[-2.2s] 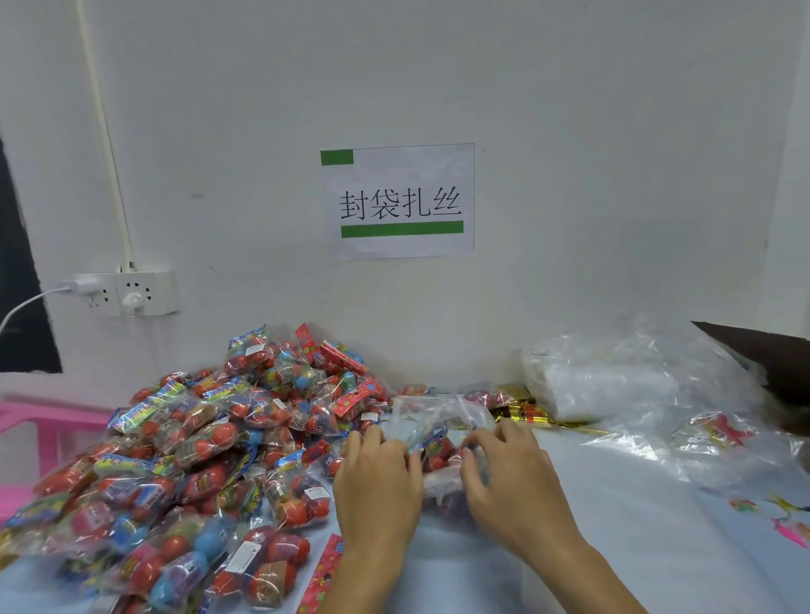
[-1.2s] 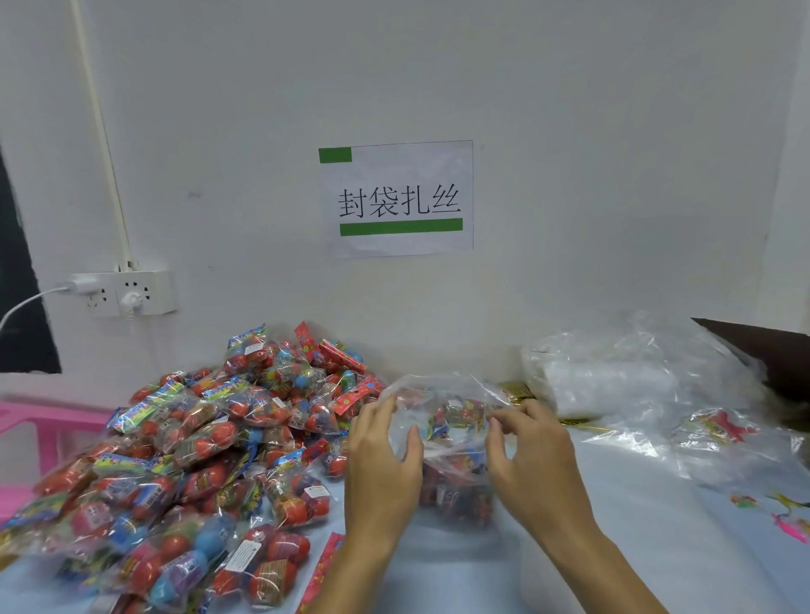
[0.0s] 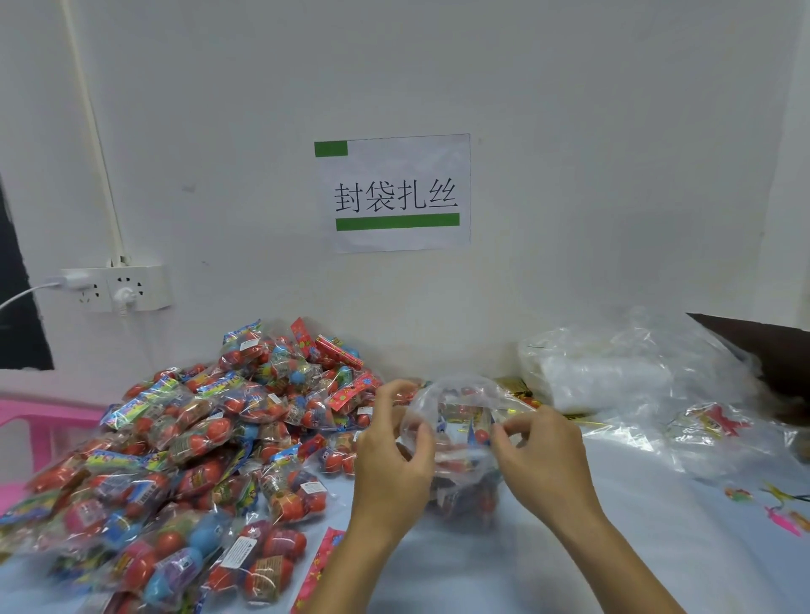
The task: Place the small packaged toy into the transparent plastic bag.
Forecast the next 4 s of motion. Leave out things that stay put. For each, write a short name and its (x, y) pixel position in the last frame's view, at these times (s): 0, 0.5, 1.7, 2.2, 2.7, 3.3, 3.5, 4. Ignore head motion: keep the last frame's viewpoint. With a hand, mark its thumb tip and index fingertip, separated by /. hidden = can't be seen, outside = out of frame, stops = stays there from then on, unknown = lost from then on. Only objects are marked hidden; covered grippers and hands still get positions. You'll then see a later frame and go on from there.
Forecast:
clear plastic bag of packaged toys: (462, 458) (445, 463) (473, 439) (475, 441) (466, 443) (484, 439) (481, 440) (449, 450)
left hand: (423, 419)/(424, 391) (366, 398)/(371, 400) (375, 324)/(380, 316) (471, 452)/(445, 419) (455, 455)/(458, 439) (476, 447)/(487, 428) (501, 466)/(483, 413) (431, 432)/(447, 418)
right hand: (494, 424)/(488, 447) (512, 394)/(502, 386) (556, 343)/(559, 316) (480, 473)/(478, 416) (444, 495)/(452, 431) (448, 474)/(443, 472) (443, 465)/(442, 458) (420, 490)/(436, 458)

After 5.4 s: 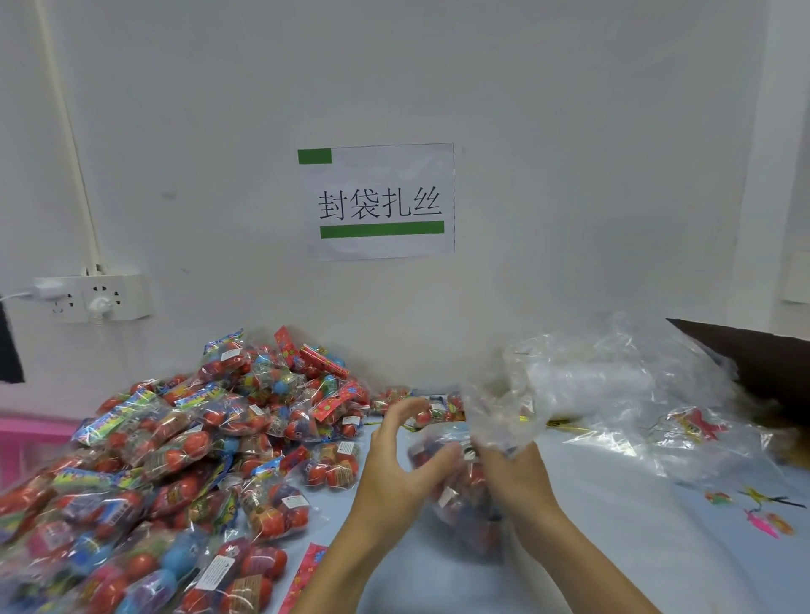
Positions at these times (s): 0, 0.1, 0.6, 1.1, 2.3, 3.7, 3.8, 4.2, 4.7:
clear plastic bag of packaged toys: (464, 481) (463, 479) (449, 466) (454, 469) (448, 476) (456, 474) (455, 479) (466, 471) (476, 472)
left hand: (466, 450)/(433, 402) (448, 432)/(418, 403) (439, 436)/(409, 401) (435, 438)/(421, 417) (437, 438)/(425, 418) (436, 428)/(460, 450) (429, 416)/(457, 439) (415, 427)/(454, 449) (489, 518)/(472, 429)
right hand: (473, 440)/(465, 447) (480, 436)/(472, 443) (463, 431)/(450, 434) (462, 420)/(449, 418) (460, 418)/(441, 421) (480, 413)/(483, 445) (477, 414)/(472, 440) (495, 412)/(483, 426) (509, 414)/(492, 427)

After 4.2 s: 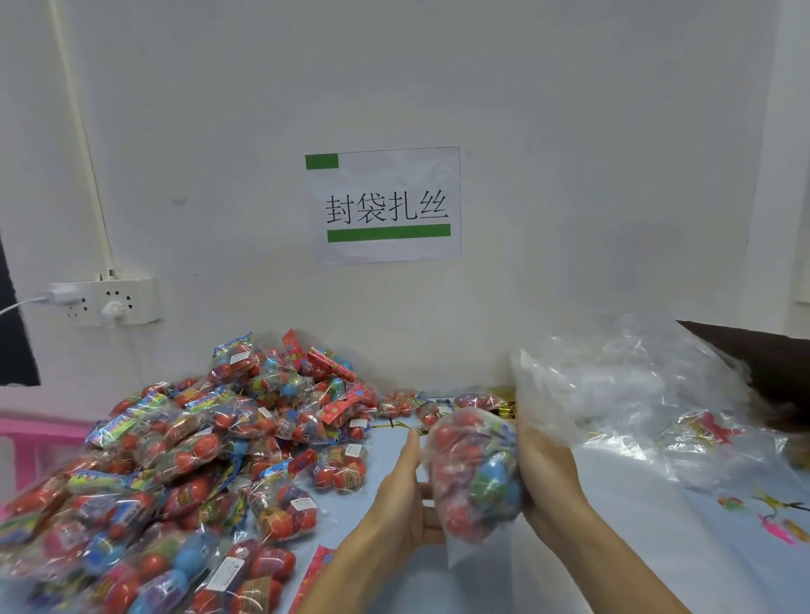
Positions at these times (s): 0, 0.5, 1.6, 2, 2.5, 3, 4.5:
clear plastic bag of packaged toys: (473, 475) (483, 476) (497, 481) (479, 473) (458, 485) (455, 472) (423, 478)
left hand: (422, 430)/(462, 452) (497, 522)/(479, 433) (490, 531)/(496, 439) (488, 497)/(478, 447) (423, 437)/(453, 467) (418, 435)/(447, 457) (387, 415)/(397, 424)
right hand: (502, 415)/(490, 429) (517, 417)/(499, 431) (521, 429)/(507, 440) (505, 391)/(492, 438) (474, 438)/(455, 435) (486, 421)/(470, 418) (508, 437)/(492, 429)

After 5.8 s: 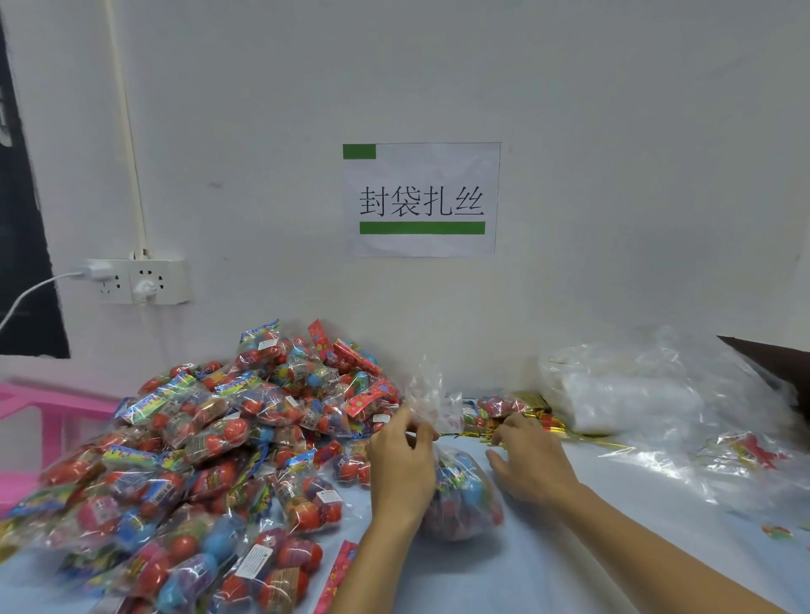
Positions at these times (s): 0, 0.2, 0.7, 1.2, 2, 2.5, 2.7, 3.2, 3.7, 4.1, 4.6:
clear plastic bag of packaged toys: (457, 486) (458, 486) (467, 500) (476, 501) (488, 512) (494, 518) (494, 515) (496, 511) stops
gold twist tie: hidden (496, 434) (456, 441) (462, 446) (465, 449) (467, 451) (468, 451) (481, 444) stops
left hand: (421, 421)/(431, 437) (421, 421)/(432, 439) (453, 418)/(461, 418) (456, 421)/(455, 432) (472, 436)/(483, 435) (488, 434)/(500, 436) (475, 433)/(497, 434) (485, 451)/(490, 446) (490, 436)/(484, 453) (478, 437)/(492, 464) (474, 447)/(496, 441)
right hand: (486, 446)/(492, 443) (494, 431)/(495, 440) (458, 437)/(451, 446) (477, 448)/(452, 447) (467, 458)/(461, 449) (470, 455)/(459, 460) (476, 446)/(470, 469) (487, 443)/(486, 469) (485, 439)/(484, 464) (484, 439)/(490, 462) (491, 434)/(490, 457)

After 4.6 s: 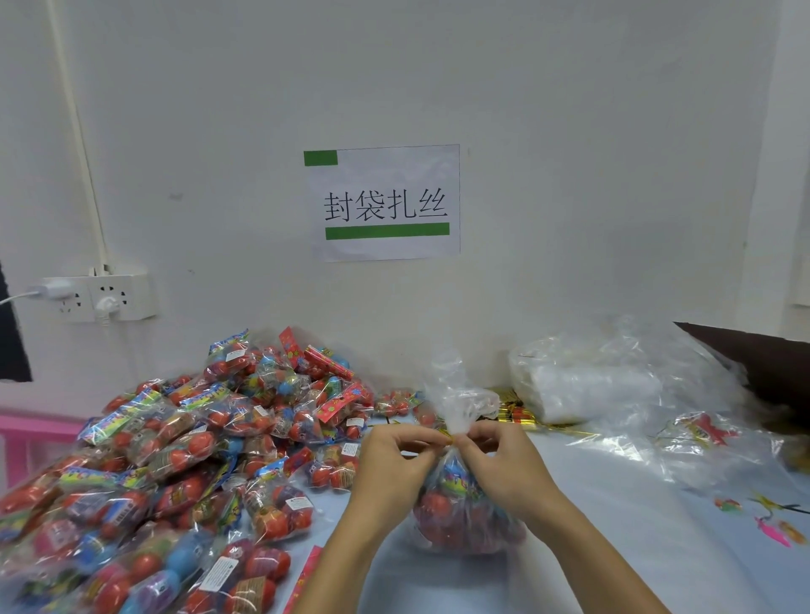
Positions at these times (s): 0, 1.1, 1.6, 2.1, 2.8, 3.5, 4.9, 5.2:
clear plastic bag of packaged toys: (461, 501) (457, 501) (451, 500) (452, 500) (437, 496) (451, 494) stops
gold twist tie: (447, 437) (449, 438) (444, 434) (440, 432) (429, 442) (445, 434) stops
left hand: (438, 444)/(456, 436) (447, 435)/(442, 445) (441, 428)/(441, 439) (440, 431)/(440, 444) (423, 434)/(423, 453) (439, 436)/(452, 430) (434, 430)/(440, 431) (433, 425)/(437, 433)
right hand: (454, 430)/(453, 452) (448, 433)/(443, 452) (447, 432)/(441, 445) (444, 432)/(436, 442) (434, 438)/(430, 451) (450, 428)/(444, 433) stops

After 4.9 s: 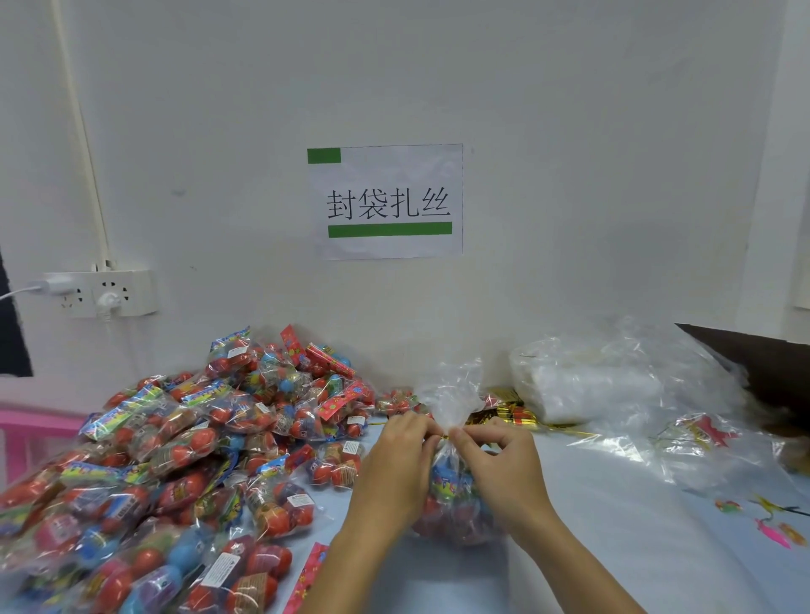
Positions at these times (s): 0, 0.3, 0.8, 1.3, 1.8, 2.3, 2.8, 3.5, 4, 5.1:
clear plastic bag of packaged toys: (452, 491) (453, 490) (447, 483) (445, 483) (445, 483) (446, 482) (445, 489) (449, 487) (449, 487) (475, 480)
gold twist tie: (444, 434) (444, 432) (438, 430) (440, 429) (438, 427) (440, 428) (439, 434) (445, 428) (446, 433) (467, 428)
left hand: (436, 428)/(442, 430) (435, 423)/(439, 431) (429, 421)/(432, 429) (430, 419)/(442, 449) (431, 416)/(451, 450) (436, 430)/(441, 430) (434, 438)/(436, 437) (438, 424)/(441, 442) (439, 430)/(440, 429) (466, 444)/(475, 432)
right hand: (451, 430)/(444, 433) (451, 427)/(446, 433) (443, 431)/(439, 431) (444, 428)/(440, 429) (444, 426)/(440, 430) (449, 426)/(445, 426) (448, 429)/(444, 433) (448, 427)/(443, 426) (450, 427)/(444, 427) (474, 417)/(469, 417)

